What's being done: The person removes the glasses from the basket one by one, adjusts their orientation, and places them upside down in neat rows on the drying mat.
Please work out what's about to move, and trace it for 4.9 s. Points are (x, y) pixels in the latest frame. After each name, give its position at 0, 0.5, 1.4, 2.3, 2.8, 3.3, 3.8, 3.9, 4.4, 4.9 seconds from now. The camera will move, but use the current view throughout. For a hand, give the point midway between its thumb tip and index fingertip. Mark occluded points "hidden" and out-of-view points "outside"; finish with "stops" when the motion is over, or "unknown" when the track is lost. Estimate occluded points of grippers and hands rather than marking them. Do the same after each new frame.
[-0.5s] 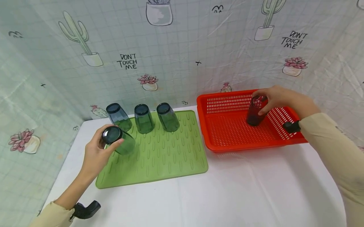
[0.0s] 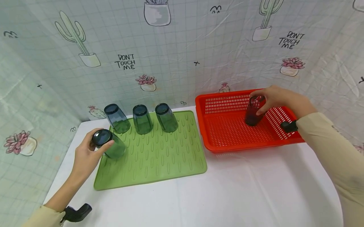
dark blue translucent glass: (109, 143) (108, 150) stops
dark blue translucent glass: (255, 110) (254, 111) (255, 112) (255, 111) (255, 112) (252, 111) (248, 115) (247, 115) (241, 117) (239, 118)
left hand: (105, 136) (102, 141) (97, 138) (121, 144) (141, 146) (151, 145) (155, 144) (157, 144) (161, 142) (163, 143)
right hand: (253, 106) (252, 106) (253, 107) (252, 107) (252, 107) (251, 106) (246, 111) (245, 111) (239, 113) (237, 116)

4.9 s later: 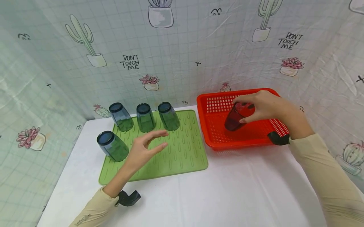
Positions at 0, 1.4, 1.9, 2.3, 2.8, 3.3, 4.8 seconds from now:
dark blue translucent glass: (238, 116) (207, 123) (203, 124) (199, 125) (194, 125) (194, 124) (174, 128)
left hand: (165, 138) (192, 130) (194, 129) (189, 130) (186, 127) (182, 123) (171, 120)
right hand: (237, 113) (214, 117) (212, 116) (207, 124) (198, 123) (199, 123) (200, 128)

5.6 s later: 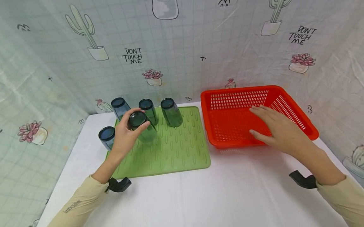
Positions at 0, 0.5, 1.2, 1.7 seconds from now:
dark blue translucent glass: (143, 126) (141, 134) stops
left hand: (143, 116) (141, 123) stops

